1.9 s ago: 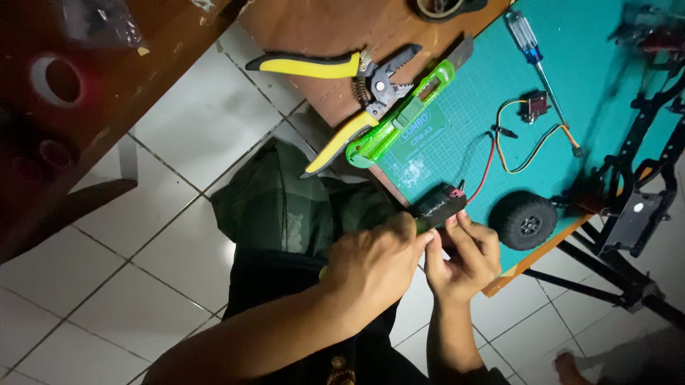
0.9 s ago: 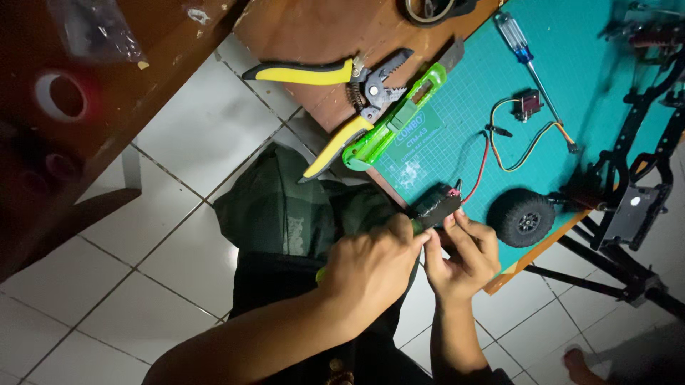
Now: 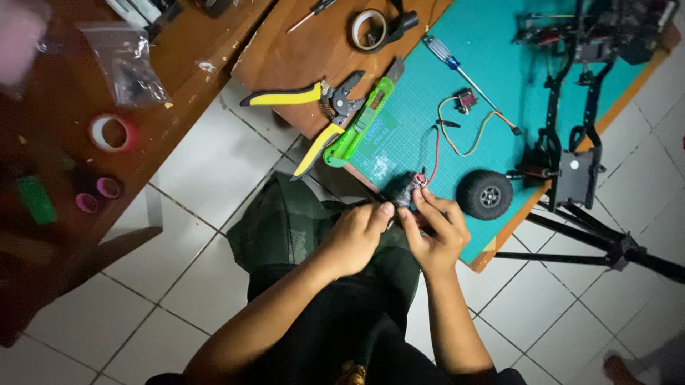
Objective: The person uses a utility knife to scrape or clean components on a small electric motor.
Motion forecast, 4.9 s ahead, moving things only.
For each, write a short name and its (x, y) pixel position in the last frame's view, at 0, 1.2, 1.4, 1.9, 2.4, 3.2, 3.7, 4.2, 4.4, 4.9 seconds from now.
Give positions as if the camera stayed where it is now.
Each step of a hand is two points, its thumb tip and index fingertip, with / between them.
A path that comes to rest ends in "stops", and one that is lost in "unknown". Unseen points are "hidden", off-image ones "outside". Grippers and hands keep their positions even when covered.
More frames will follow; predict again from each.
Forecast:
green-handled flat file: (377, 212) (397, 188) (396, 186) (398, 156) (345, 208) (386, 118) (439, 249) (418, 225) (415, 226) (411, 234)
small electric motor with gearbox and red wire: (408, 194) (410, 215) (411, 221) (405, 232) (426, 216) (464, 247) (462, 269) (415, 243) (416, 240) (410, 241)
left hand: (391, 202)/(386, 223) (396, 202)/(383, 200) (392, 200)/(380, 198) (402, 175)/(391, 154) (356, 229)/(352, 207) (429, 172)/(422, 122) (452, 278)/(448, 256) (423, 235)/(416, 219) (419, 235)/(407, 223) (416, 241)/(395, 229)
right hand: (404, 209)/(419, 193) (399, 226)/(414, 209) (399, 229)/(415, 213) (381, 242)/(428, 222) (427, 228)/(445, 204) (450, 265)/(468, 226) (467, 281)/(465, 256) (415, 251)/(421, 246) (418, 249)/(425, 245) (410, 251)/(425, 247)

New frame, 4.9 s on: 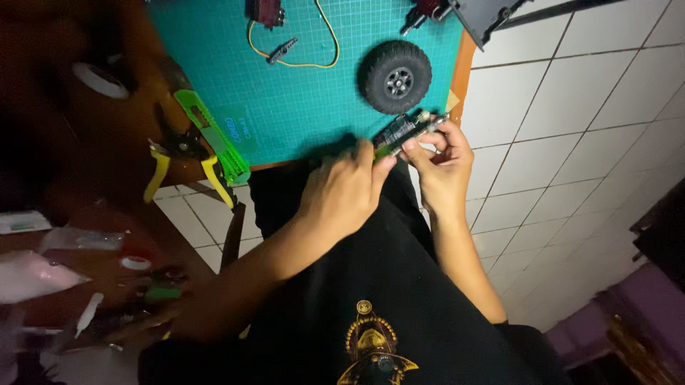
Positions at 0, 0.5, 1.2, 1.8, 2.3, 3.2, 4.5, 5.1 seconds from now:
green-handled flat file: (383, 153) (377, 156) (369, 159) (369, 160) (368, 160) (367, 164) (349, 175) (361, 167)
left hand: (390, 162)/(366, 158) (390, 159)/(365, 162) (388, 157)/(369, 166) (388, 158)/(370, 168) (385, 159)/(365, 168) (384, 163)/(359, 173) (367, 171)/(348, 181) (375, 169)/(354, 176)

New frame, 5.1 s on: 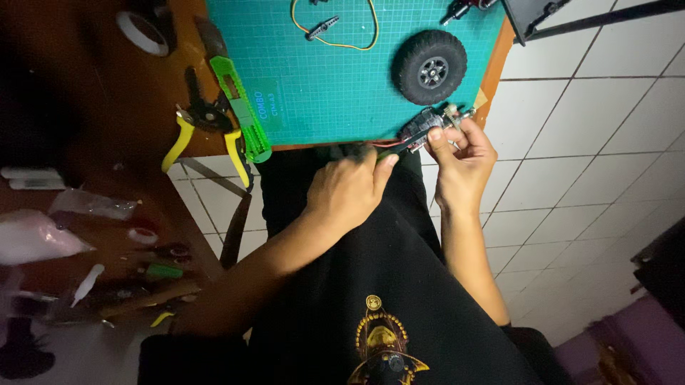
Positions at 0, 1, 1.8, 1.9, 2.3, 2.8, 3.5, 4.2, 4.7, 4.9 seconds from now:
green-handled flat file: (379, 156) (383, 150) (382, 155) (379, 155) (383, 151) (383, 151) (392, 151) (398, 143) (396, 143) (392, 147)
left hand: (394, 158)/(370, 165) (399, 153)/(369, 153) (399, 156)/(379, 149) (397, 158)/(376, 146) (400, 154)/(376, 144) (399, 156)/(374, 150) (412, 153)/(382, 152) stops

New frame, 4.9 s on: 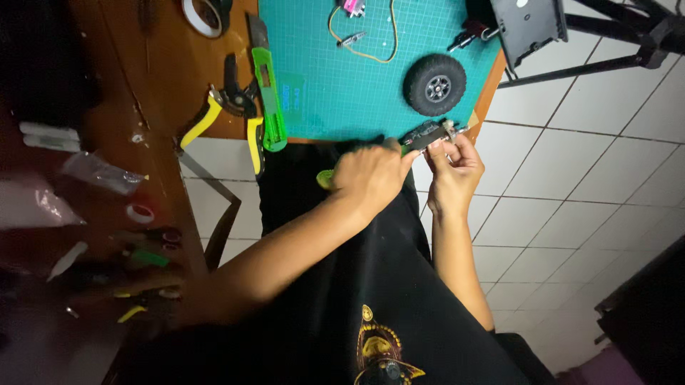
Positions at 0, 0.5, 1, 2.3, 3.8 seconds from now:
green-handled flat file: (398, 149) (402, 144) (407, 143) (405, 143) (395, 162)

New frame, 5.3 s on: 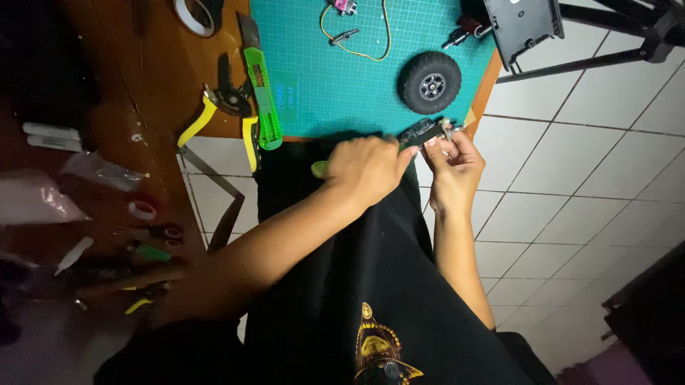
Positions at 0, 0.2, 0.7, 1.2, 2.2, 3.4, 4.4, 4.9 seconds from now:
green-handled flat file: (392, 144) (400, 140) (406, 137) (401, 138) (399, 139) (395, 142) (383, 151) (388, 148)
left hand: (417, 150)/(389, 159) (423, 147)/(395, 160) (424, 146)/(397, 158) (420, 146)/(393, 155) (423, 145)/(396, 157) (416, 148)/(388, 160) (403, 138)/(384, 159) (403, 151)/(376, 153)

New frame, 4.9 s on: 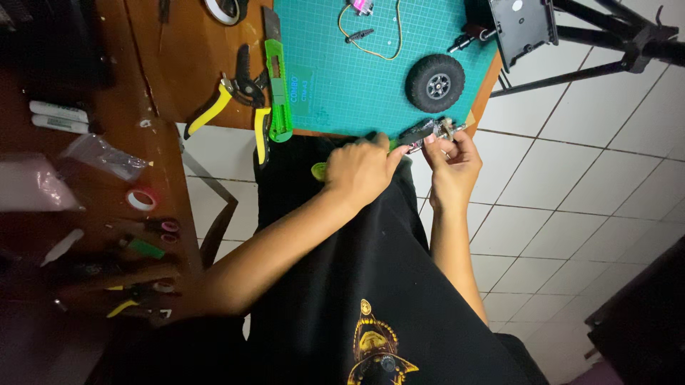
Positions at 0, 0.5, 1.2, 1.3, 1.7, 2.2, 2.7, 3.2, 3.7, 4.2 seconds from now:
green-handled flat file: (390, 145) (399, 137) (396, 142) (396, 144) (396, 143) (399, 141) (399, 138) (371, 138) (380, 143) (390, 147)
left hand: (405, 148)/(378, 151) (415, 142)/(388, 148) (414, 147)/(388, 154) (415, 147)/(389, 156) (414, 147)/(388, 155) (416, 146)/(388, 147) (417, 143)/(390, 146) (385, 137)/(362, 136) (391, 148)/(374, 142) (411, 148)/(385, 147)
right hand: (430, 137)/(440, 128) (427, 138)/(437, 131) (430, 141)/(445, 132) (431, 141)/(446, 132) (430, 140)/(445, 132) (432, 139)/(446, 126) (432, 138)/(444, 127) (435, 144)/(448, 133) (430, 143)/(451, 130) (434, 142)/(455, 129)

